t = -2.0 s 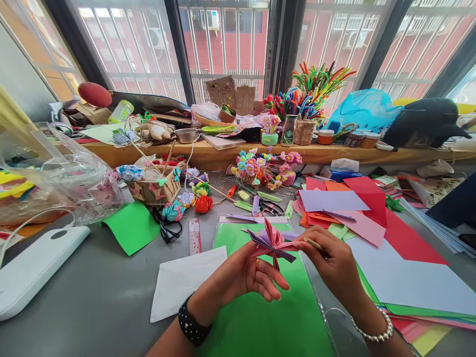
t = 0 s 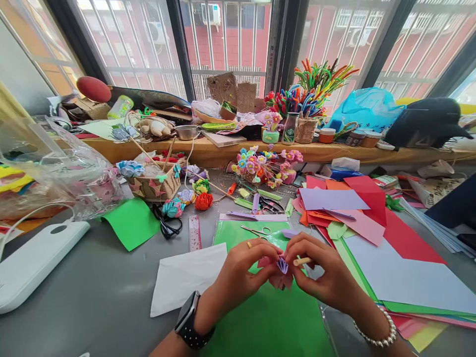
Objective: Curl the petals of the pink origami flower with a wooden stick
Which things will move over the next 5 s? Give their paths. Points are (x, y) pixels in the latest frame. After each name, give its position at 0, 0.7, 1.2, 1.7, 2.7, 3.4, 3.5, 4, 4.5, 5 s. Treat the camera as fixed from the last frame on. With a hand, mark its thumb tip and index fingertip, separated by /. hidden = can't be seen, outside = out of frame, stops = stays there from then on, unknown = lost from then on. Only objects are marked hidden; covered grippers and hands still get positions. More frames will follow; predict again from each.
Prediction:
pink and purple origami flower: (280, 271) (280, 271) (282, 267) (281, 268) (279, 290) (279, 288) (278, 287) (279, 290) (280, 291) (279, 282)
wooden stick: (306, 260) (313, 284) (316, 289) (316, 287) (303, 263) (299, 261) (299, 259) (300, 263) (300, 264) (297, 254)
left hand: (278, 266)/(283, 266) (280, 270)/(281, 268) (282, 273)/(281, 270) (280, 271)/(283, 269) (283, 274)/(277, 270) (282, 268)/(269, 268) (278, 267)/(269, 266) (275, 276)/(272, 268) (276, 275)/(272, 271) (270, 269)/(280, 262)
right hand: (297, 267)/(287, 267) (290, 276)/(284, 279) (291, 279)/(285, 279) (291, 277)/(286, 280) (283, 271)/(287, 269) (283, 268)/(283, 268) (281, 265)/(281, 267) (281, 270)/(283, 269) (283, 273)/(281, 272) (280, 263)/(279, 264)

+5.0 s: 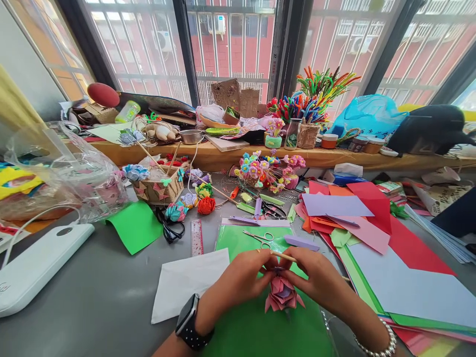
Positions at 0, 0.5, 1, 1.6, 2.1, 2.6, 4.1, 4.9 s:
pink and purple origami flower: (282, 291) (276, 288) (274, 282) (274, 274) (274, 284) (272, 281) (276, 238) (276, 241)
wooden stick: (300, 262) (299, 263) (299, 258) (301, 257) (314, 274) (325, 291) (314, 253) (315, 254)
left hand: (273, 276)/(283, 270) (271, 270)/(274, 269) (265, 266)/(271, 266) (255, 243)/(262, 237) (269, 264)/(264, 258) (268, 259)/(262, 256) (265, 262)/(276, 262) (266, 270)/(279, 269)
right hand: (283, 270)/(282, 272) (277, 268)/(273, 273) (276, 262)/(275, 269) (273, 256)/(270, 258) (278, 267)/(269, 264) (287, 274)/(278, 279) (286, 245)/(288, 256) (286, 248)/(290, 257)

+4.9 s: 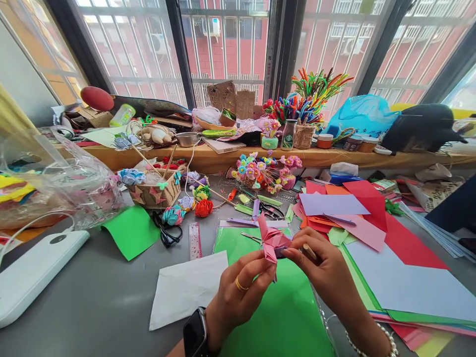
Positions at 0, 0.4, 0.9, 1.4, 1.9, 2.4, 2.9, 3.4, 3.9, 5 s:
pink and purple origami flower: (274, 242) (277, 239) (274, 239) (273, 242) (269, 252) (267, 254) (266, 251) (264, 245) (262, 244) (267, 254)
wooden stick: (312, 254) (314, 264) (307, 270) (310, 273) (302, 277) (302, 271) (301, 264) (328, 253) (306, 255) (297, 264)
left hand: (265, 272)/(277, 270) (265, 251)/(261, 225) (272, 250)/(278, 237) (273, 260)/(244, 214) (273, 274)/(274, 233) (277, 272)/(274, 245) (277, 268)/(275, 241) (275, 260)/(266, 229) (274, 259)/(266, 233) (279, 271)/(273, 243)
right hand: (284, 249)/(287, 258) (290, 250)/(289, 253) (281, 257)/(279, 258) (287, 254)/(281, 256) (280, 261)/(275, 271) (279, 262)/(274, 265) (280, 256)/(274, 260) (317, 245)/(310, 257) (290, 254)/(284, 252) (276, 263)/(270, 266)

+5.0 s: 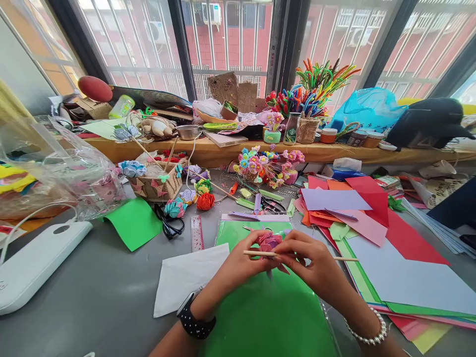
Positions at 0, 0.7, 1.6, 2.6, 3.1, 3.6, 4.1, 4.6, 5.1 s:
pink and purple origami flower: (269, 246) (274, 243) (274, 245) (276, 247) (277, 237) stops
wooden stick: (299, 256) (313, 252) (303, 249) (302, 257) (308, 249) (302, 252) (301, 254) stops
left hand: (281, 263)/(275, 236) (270, 249)/(274, 244) (271, 246)/(270, 244) (275, 261)/(282, 256) (273, 251)/(253, 214) (278, 257)/(265, 214) (278, 259)/(264, 231) (275, 258)/(265, 231) (279, 260)/(267, 234)
right hand: (278, 255)/(272, 258) (282, 248)/(274, 248) (279, 249)/(275, 251) (278, 256)/(280, 265) (282, 249)/(283, 252) (279, 252)/(281, 257) stops

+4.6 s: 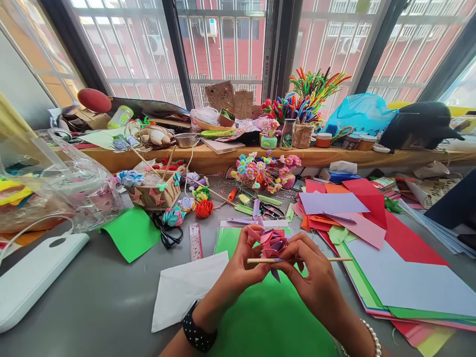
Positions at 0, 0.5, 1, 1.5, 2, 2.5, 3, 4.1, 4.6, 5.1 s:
pink and purple origami flower: (272, 245) (272, 246) (273, 246) (273, 247) (274, 250) (271, 249) (267, 255) (264, 264) (272, 276) (273, 239)
wooden stick: (299, 260) (297, 262) (297, 261) (299, 262) (301, 265) (312, 281) (310, 291) (319, 273) (325, 273) (326, 258)
left hand: (274, 265)/(263, 238) (278, 267)/(265, 241) (276, 268)/(264, 241) (276, 266)/(266, 236) (275, 274)/(264, 242) (272, 268)/(264, 229) (271, 276)/(267, 237) (255, 286)/(265, 245) (263, 301)/(269, 243) (265, 250)/(266, 237)
right hand: (277, 257)/(281, 264) (280, 259)/(283, 266) (278, 259)/(284, 265) (279, 261)/(282, 270) (282, 265)/(282, 275) (285, 265)/(284, 264) (281, 274)/(281, 273) (289, 269)/(284, 248) (293, 262)/(291, 264) (298, 248)/(292, 247)

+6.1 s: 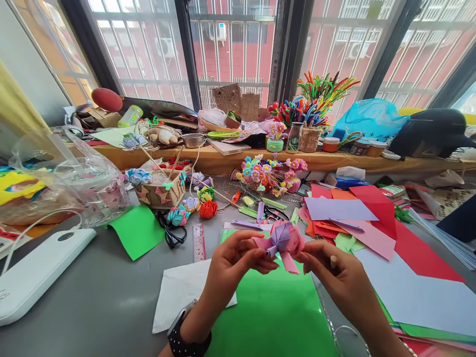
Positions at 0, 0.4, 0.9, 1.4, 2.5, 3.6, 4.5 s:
pink and purple origami flower: (284, 241) (280, 246) (277, 243) (265, 230) (284, 244) (280, 279) (287, 312)
wooden stick: (333, 261) (323, 271) (338, 264) (332, 263) (335, 265) (321, 278) (311, 281)
left hand: (267, 251)/(264, 239) (268, 255)/(266, 246) (259, 243)/(258, 238) (250, 230)/(245, 235) (267, 254)/(258, 239) (283, 274)/(279, 266) (288, 295)/(283, 289)
right hand: (299, 257)/(296, 257) (296, 263)/(294, 270) (301, 263)/(296, 260) (296, 265)/(294, 249) (309, 251)/(308, 264) (292, 275)/(284, 268) (290, 291)/(288, 286)

